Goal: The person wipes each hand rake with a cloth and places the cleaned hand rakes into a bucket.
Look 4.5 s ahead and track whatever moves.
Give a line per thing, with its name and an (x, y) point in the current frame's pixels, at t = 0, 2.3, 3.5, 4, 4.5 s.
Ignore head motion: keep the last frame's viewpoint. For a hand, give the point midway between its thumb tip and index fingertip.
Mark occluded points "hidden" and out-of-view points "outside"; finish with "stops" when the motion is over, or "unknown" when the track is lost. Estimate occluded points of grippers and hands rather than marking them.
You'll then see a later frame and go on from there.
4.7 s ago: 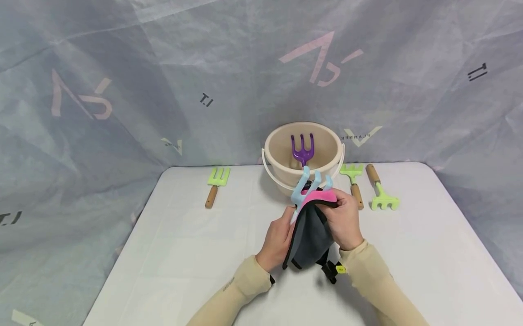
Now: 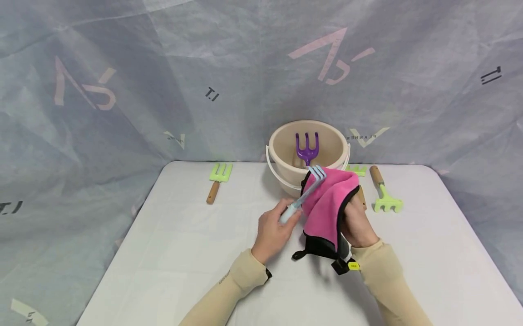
light blue hand rake: (301, 200) (302, 198) (291, 223) (289, 212) (289, 219)
pink and gray cloth: (327, 213) hidden (307, 232) (300, 235) (309, 240)
left hand: (301, 209) (307, 219) (285, 202) (286, 203) (279, 203)

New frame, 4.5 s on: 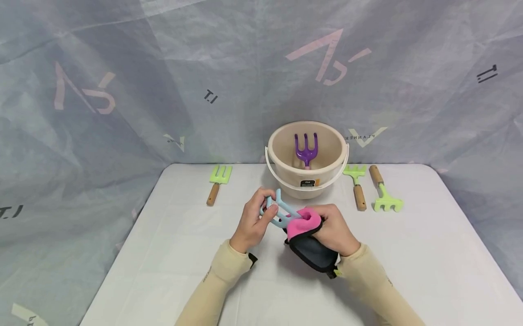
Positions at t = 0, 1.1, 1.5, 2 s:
light blue hand rake: (288, 219) (289, 209) stops
pink and gray cloth: (309, 240) (310, 216) (317, 220) (335, 212)
left hand: (278, 203) (284, 195) (281, 195) (264, 192)
right hand: (298, 223) (303, 206) (306, 221) (338, 183)

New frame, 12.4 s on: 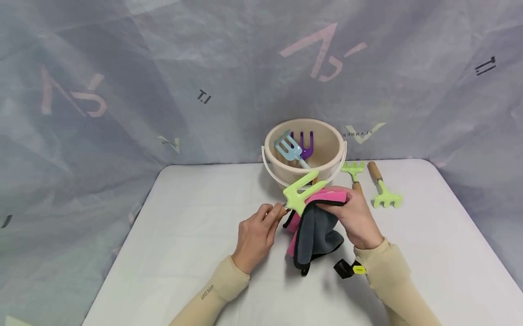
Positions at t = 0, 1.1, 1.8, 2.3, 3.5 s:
green hand fork with wooden handle: (290, 205) (288, 209) (282, 216) (279, 201) hidden
pink and gray cloth: (315, 226) (330, 199) (301, 215) (309, 210) hidden
left hand: (282, 213) (283, 215) (282, 217) (272, 206) unknown
right hand: (317, 197) (336, 181) (290, 214) (332, 193) unknown

